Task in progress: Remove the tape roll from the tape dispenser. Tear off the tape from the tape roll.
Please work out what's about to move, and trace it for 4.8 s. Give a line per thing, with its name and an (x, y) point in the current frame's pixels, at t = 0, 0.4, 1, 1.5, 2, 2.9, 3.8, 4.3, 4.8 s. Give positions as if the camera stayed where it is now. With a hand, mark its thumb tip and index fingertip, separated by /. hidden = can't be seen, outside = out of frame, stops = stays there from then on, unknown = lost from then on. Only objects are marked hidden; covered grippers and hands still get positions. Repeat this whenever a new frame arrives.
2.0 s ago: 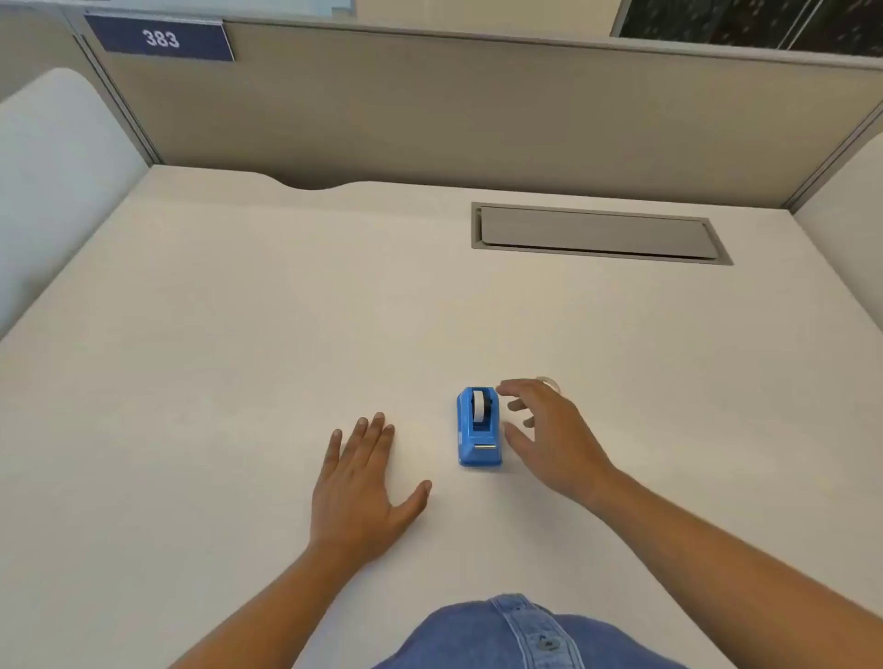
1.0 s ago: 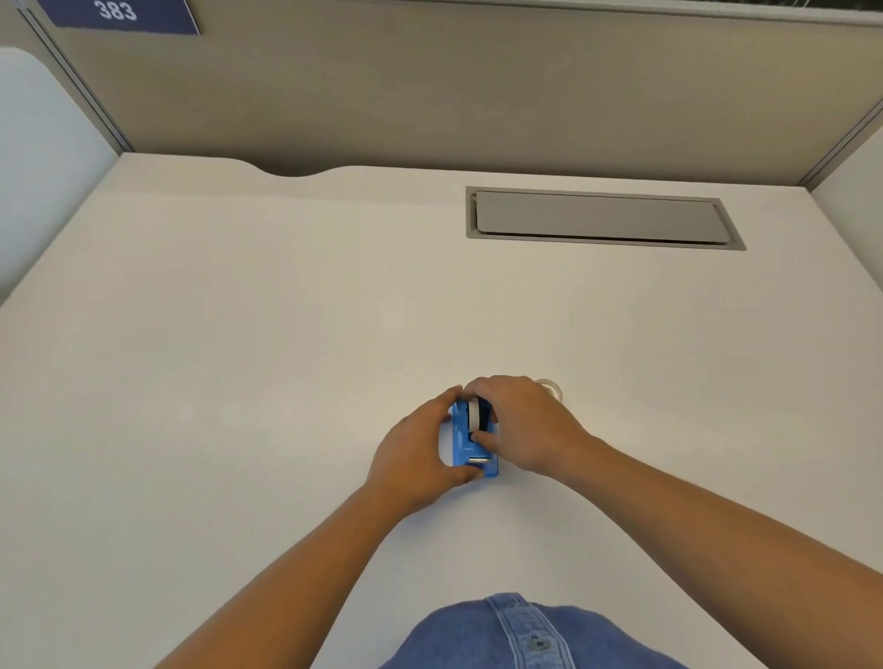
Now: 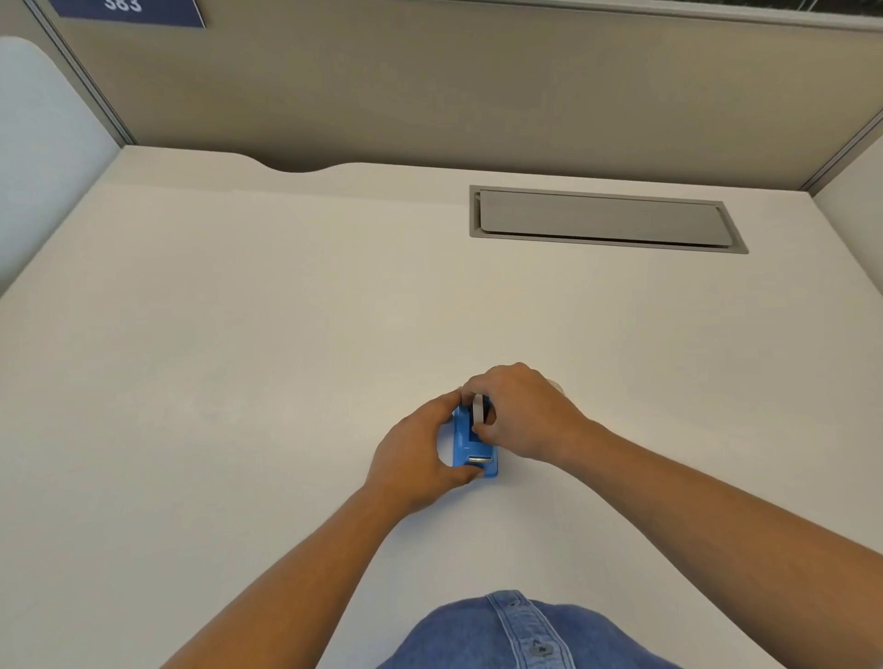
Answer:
white tape roll: (479, 410) (479, 405) (478, 410) (479, 409) (480, 410) (490, 459) (504, 500) (504, 503) (513, 501)
black tape spool hub: (487, 410) (488, 405) (485, 411) (487, 410) (488, 409) (499, 457) (514, 490) (494, 484) (496, 485)
left hand: (485, 467)/(463, 389) (485, 468)/(464, 390) (489, 471)/(467, 401) (488, 471)/(465, 395) (487, 470)/(464, 395) (496, 464)/(492, 440) (498, 504)/(503, 478) (481, 496)/(498, 469) (480, 488)/(494, 479)
right hand: (479, 419)/(461, 404) (484, 430)/(468, 409) (486, 431)/(470, 414) (483, 425)/(469, 409) (485, 426)/(470, 410) (494, 475)/(479, 464) (501, 519)/(505, 469) (514, 507)/(502, 460) (516, 500)/(520, 475)

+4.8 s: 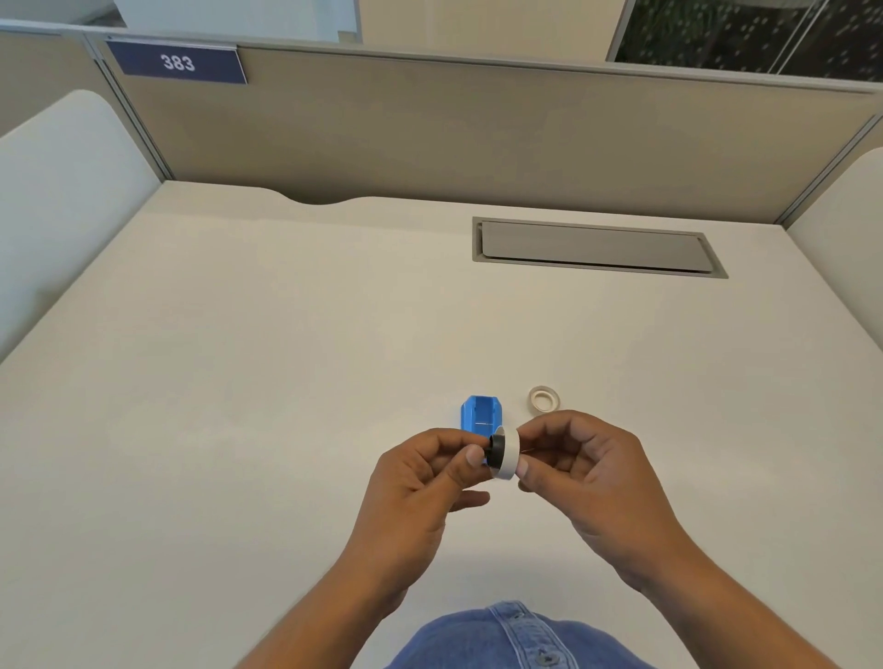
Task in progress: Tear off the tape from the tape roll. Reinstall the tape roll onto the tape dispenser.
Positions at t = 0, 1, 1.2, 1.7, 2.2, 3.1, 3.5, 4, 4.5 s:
white tape roll: (509, 452) (511, 443) (518, 441) (546, 436) (547, 437) (548, 438) (548, 438) hidden hidden
translucent beige tape roll: (544, 400) (544, 400) (544, 400) (544, 400) (544, 400) (542, 398) (533, 383) (513, 423) (491, 449)
black tape spool hub: (495, 451) (488, 445) (483, 443) (481, 435) (483, 431) (483, 432) (484, 423) (473, 439) (478, 451)
left hand: (482, 451)/(494, 446) (468, 441)/(484, 436) (465, 439)/(481, 433) (461, 433)/(474, 431) (466, 430)/(476, 427) (466, 429)/(478, 428) (467, 421)/(479, 421) (455, 438)/(467, 431) (467, 448)/(481, 446)
right hand: (512, 465)/(516, 441) (507, 474)/(507, 421) (515, 466)/(509, 419) (541, 455)/(550, 413) (537, 458)/(552, 416) (531, 411)/(540, 382) (525, 400)/(531, 370) (512, 454)/(514, 409) (493, 480)/(493, 427)

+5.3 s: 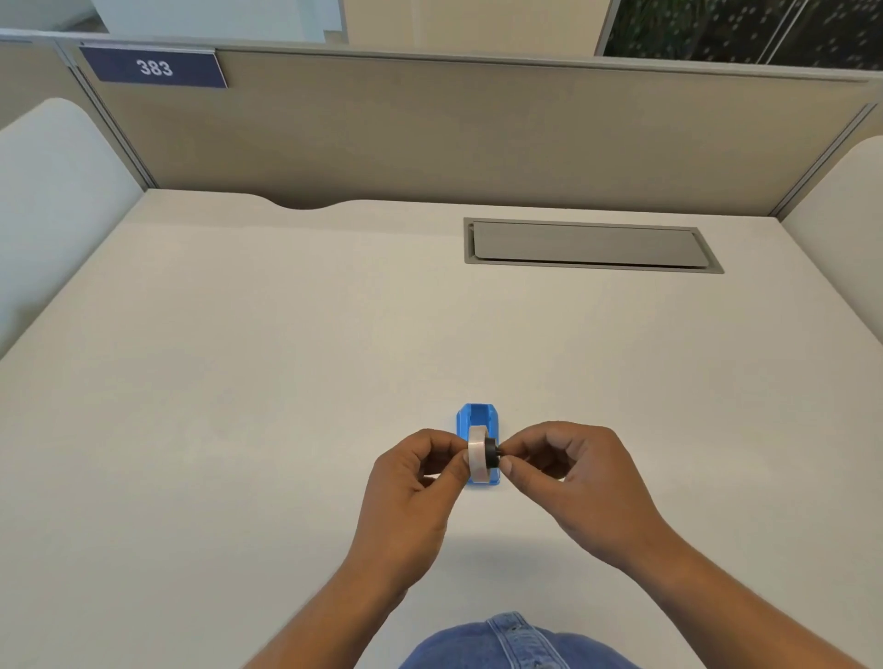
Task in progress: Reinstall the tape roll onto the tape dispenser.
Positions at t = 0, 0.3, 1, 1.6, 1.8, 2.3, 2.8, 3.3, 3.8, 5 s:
translucent beige tape roll: (477, 454) (483, 430) (482, 412) (481, 423) stops
black tape spool hub: (490, 452) (493, 431) (477, 412) (475, 421) (476, 420) (475, 427) (475, 417) (475, 416) (488, 418) (488, 416)
left hand: (475, 449)/(482, 455) (470, 426)/(479, 427) (470, 406)/(471, 403) (467, 416)/(471, 411) (469, 414)/(471, 410) (491, 484)/(459, 395) (486, 465)/(467, 396) (489, 463)/(469, 396) (491, 464)/(468, 396) (481, 426)/(487, 408)
right hand: (503, 463)/(499, 461) (504, 439)/(499, 439) (496, 417)/(493, 414) (495, 426)/(490, 420) (495, 423)/(490, 417) (486, 452)/(483, 398) (483, 429)/(473, 392) (488, 432)/(476, 411) (483, 437)/(478, 423) (471, 435)/(472, 410)

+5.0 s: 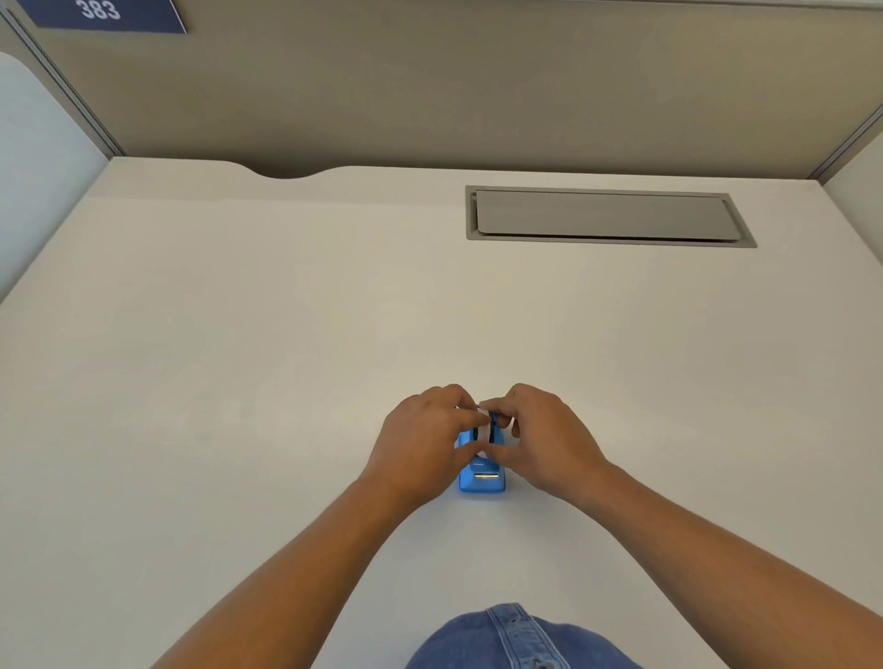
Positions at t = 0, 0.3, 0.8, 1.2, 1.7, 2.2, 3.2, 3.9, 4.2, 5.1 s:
black tape spool hub: (493, 428) (493, 428) (491, 430) (490, 438) (490, 448) (488, 461) stops
left hand: (484, 435)/(491, 414) (440, 454)/(463, 456) (472, 420)/(475, 422) (478, 420)/(479, 423) (471, 488)/(469, 395) (473, 479)/(467, 378) (483, 483)/(466, 377) (485, 483)/(466, 377) (479, 481)/(464, 377) (490, 481)/(464, 378)
right hand: (473, 443)/(474, 414) (478, 445)/(482, 429) (479, 436)/(480, 421) (487, 426)/(481, 421) (489, 435)/(486, 437) (494, 453)/(484, 454) (498, 502)/(502, 505) (499, 501)/(504, 468) (506, 494)/(490, 465) (485, 484)/(498, 477)

